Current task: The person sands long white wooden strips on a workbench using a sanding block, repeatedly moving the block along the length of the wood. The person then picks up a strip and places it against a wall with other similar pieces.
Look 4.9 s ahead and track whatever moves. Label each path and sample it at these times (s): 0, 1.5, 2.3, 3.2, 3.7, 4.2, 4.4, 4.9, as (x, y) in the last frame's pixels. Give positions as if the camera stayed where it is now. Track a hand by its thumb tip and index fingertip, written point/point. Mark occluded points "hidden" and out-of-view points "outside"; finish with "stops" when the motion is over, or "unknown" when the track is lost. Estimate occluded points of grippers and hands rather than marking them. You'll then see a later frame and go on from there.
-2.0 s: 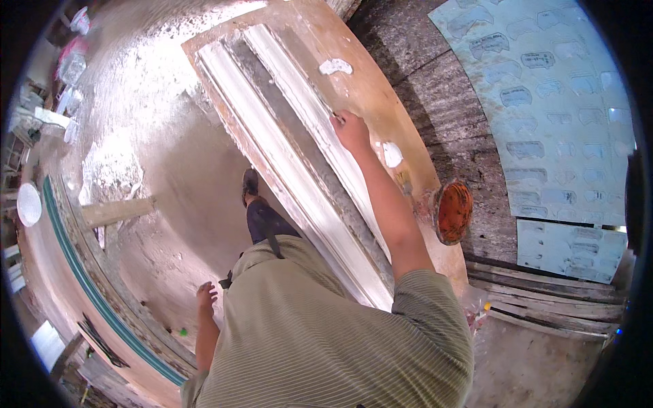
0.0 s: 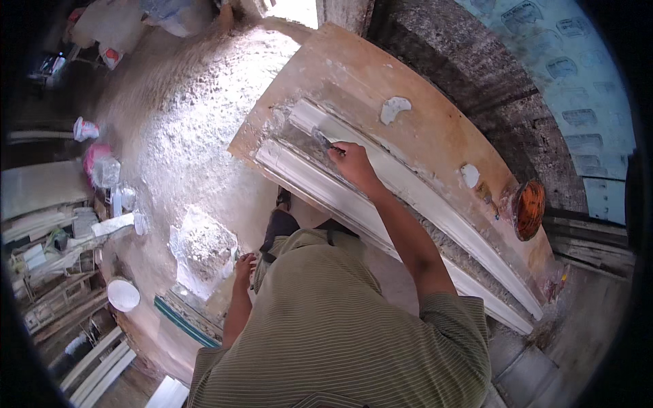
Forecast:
metal scraper with dark handle: (324, 141) (356, 153) (446, 218) (488, 253) (504, 271) (522, 288) (522, 288) (528, 302)
left hand: (252, 253)/(252, 253) (341, 152)/(347, 145) (436, 215)/(436, 208) (483, 252)/(480, 246) (500, 271)/(499, 267) (519, 289)/(518, 284) (519, 289)/(517, 285) (527, 304)/(526, 299)
right hand: (329, 152)/(330, 148) (344, 273)/(347, 270) (357, 311)/(360, 310) (363, 324)/(362, 323) (348, 331)/(347, 328) (391, 343)/(390, 343) (397, 354)/(397, 355) (435, 353)/(433, 352)

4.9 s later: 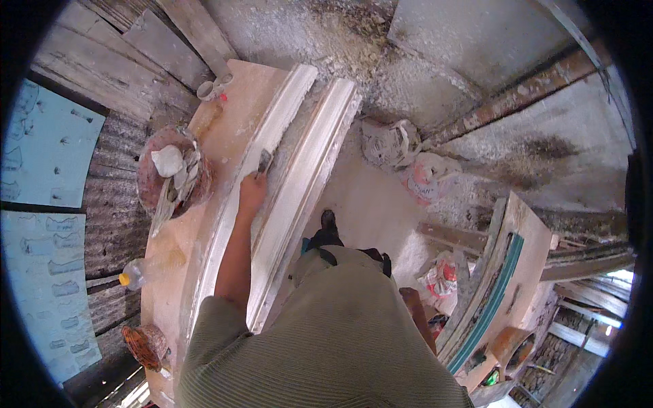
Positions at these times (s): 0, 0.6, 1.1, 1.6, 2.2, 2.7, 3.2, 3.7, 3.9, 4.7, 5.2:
metal scraper with dark handle: (264, 162) (282, 144) (282, 130) (287, 120) (302, 98) (302, 96) (307, 89) (316, 72) (323, 89) (301, 99) (278, 144)
left hand: (262, 174)/(258, 174) (282, 154)/(279, 154) (283, 142)/(278, 143) (289, 131)/(285, 134) (305, 108)/(302, 113) (305, 107)/(302, 111) (310, 98)/(308, 102) (323, 120)/(313, 107) (302, 236)/(292, 232) (383, 278)/(382, 278) (373, 271)/(370, 272)
right hand: (400, 288)/(399, 289) (416, 226)/(415, 229) (425, 172)/(424, 177) (414, 174)/(414, 177) (409, 171)/(408, 170) (415, 178)/(415, 176) (398, 129)/(397, 131) (323, 81)/(318, 75) (325, 92)/(314, 93) (309, 93)/(304, 94) (286, 137)/(280, 138)

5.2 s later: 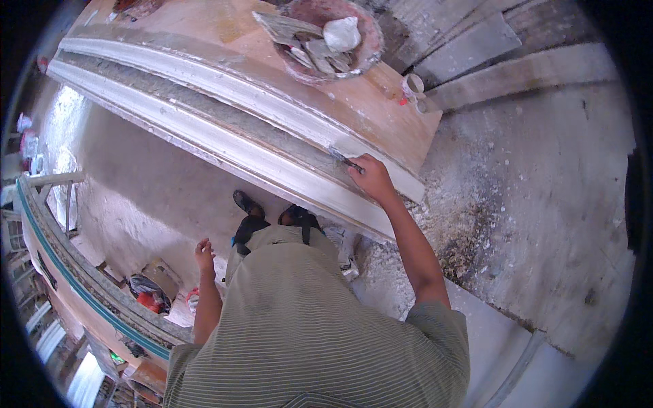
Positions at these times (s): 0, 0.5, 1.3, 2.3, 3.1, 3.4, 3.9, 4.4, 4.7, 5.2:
metal scraper with dark handle: (345, 159) (262, 116) (168, 70) (109, 58) (99, 59) (113, 65) (77, 56) (73, 48) (89, 51) (75, 54)
left hand: (209, 243)/(208, 239) (203, 253)/(203, 250) (170, 256)/(170, 254) (98, 66)/(100, 65) (88, 56)/(91, 55) (88, 59)/(89, 57) (68, 64)/(70, 63) (75, 57)/(82, 53) (70, 61)/(76, 60) (59, 64)/(63, 64)
right hand: (351, 169)/(350, 161) (274, 122)/(269, 118) (174, 70)/(174, 68) (111, 60)/(113, 57) (98, 60)/(101, 58) (110, 67)/(113, 62) (79, 54)/(80, 52) (71, 52)/(75, 49) (83, 55)/(87, 56) (72, 56)/(75, 52)

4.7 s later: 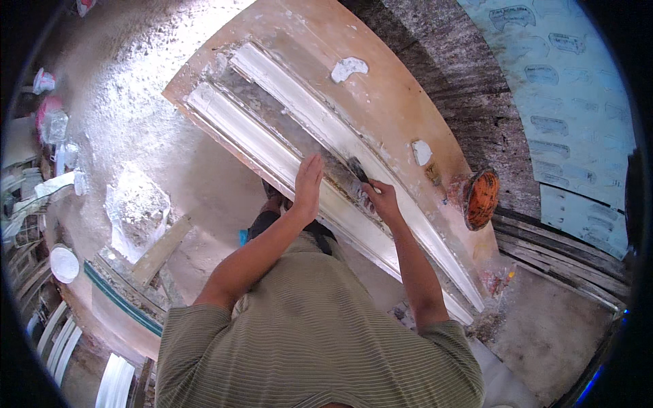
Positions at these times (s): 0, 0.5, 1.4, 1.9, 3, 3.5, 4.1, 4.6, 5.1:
metal scraper with dark handle: (359, 171) (324, 151) (339, 102) stops
long white molding strip: (400, 198) (400, 198) (396, 208) (400, 207) (392, 205) (361, 199) (374, 199) (388, 194) (388, 194)
left hand: (314, 163)/(312, 155) (269, 143)/(268, 137) (226, 48)/(232, 47) (280, 88)/(286, 93) (336, 110)/(326, 107) (335, 137)/(328, 135) (398, 210)/(405, 193) (267, 135)/(249, 123) (184, 80)/(188, 76)
right hand: (362, 186)/(361, 186) (325, 158)/(324, 146) (347, 158)/(355, 167) (362, 166)/(354, 161) (450, 248)/(442, 251) (458, 276)/(450, 277) (456, 254)/(452, 261) (398, 234)/(413, 228) (372, 243)/(387, 246)

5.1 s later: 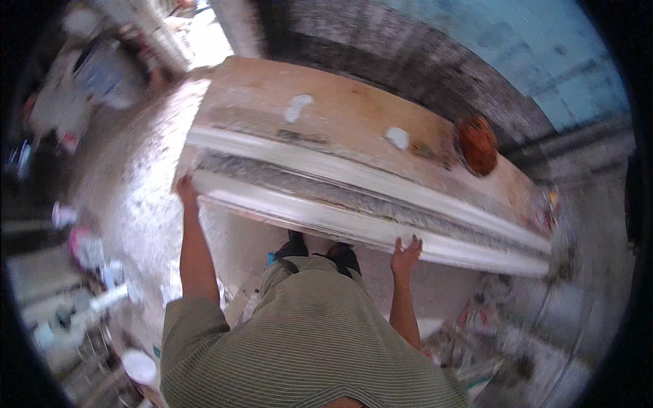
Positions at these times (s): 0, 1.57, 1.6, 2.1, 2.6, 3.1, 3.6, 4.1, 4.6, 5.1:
long white molding strip: (386, 235) (379, 231) (380, 230) (402, 237) (386, 238) (396, 225) (407, 231) (384, 250) (390, 230) (394, 228)
left hand: (185, 176)/(187, 173) (254, 206)/(250, 207) (265, 209)/(257, 209) (337, 217)/(337, 215) (333, 217)/(328, 220) (357, 201)/(357, 208) (354, 207)/(353, 212) (351, 228)/(347, 231) (377, 216)/(371, 221) (327, 239)/(327, 239)
right hand: (398, 240)/(415, 236) (420, 239)/(419, 243) (418, 239)/(419, 242) (451, 242)/(446, 243) (458, 253)/(453, 254) (471, 235)/(465, 239) (509, 250)/(503, 256) (501, 260)/(500, 262) (504, 241)/(503, 249) (418, 206)/(417, 205)

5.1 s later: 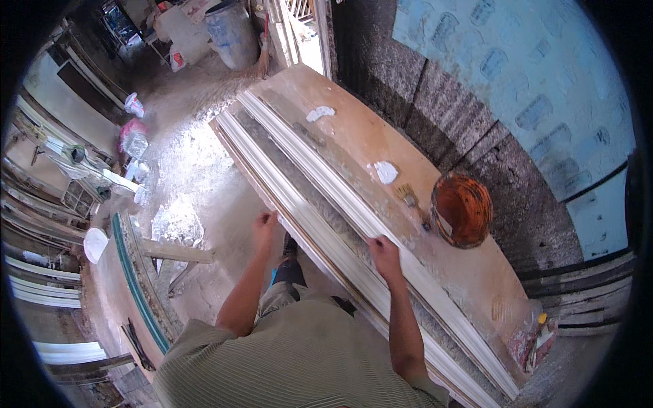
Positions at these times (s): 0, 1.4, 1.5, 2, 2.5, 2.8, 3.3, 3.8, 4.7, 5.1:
metal scraper with dark handle: (309, 136) (249, 96) (247, 95) (249, 105) (254, 93) (263, 112) (249, 92) (260, 98) (410, 259) (460, 315)
left hand: (273, 214)/(274, 215) (288, 169)/(288, 151) (290, 169)/(290, 151) (290, 171)/(291, 156) (287, 170)/(291, 153) (289, 174)/(292, 156) (288, 170)/(294, 156) (288, 173)/(288, 156) (313, 183)/(312, 158) (396, 300)/(407, 272)
right hand: (370, 241)/(373, 243) (254, 102)/(254, 96) (254, 104)/(253, 97) (251, 110)/(253, 106) (254, 97)/(258, 95) (264, 118)/(269, 116) (250, 98)/(255, 97) (258, 102)/(262, 100) (412, 272)/(417, 270) (461, 325)/(464, 322)

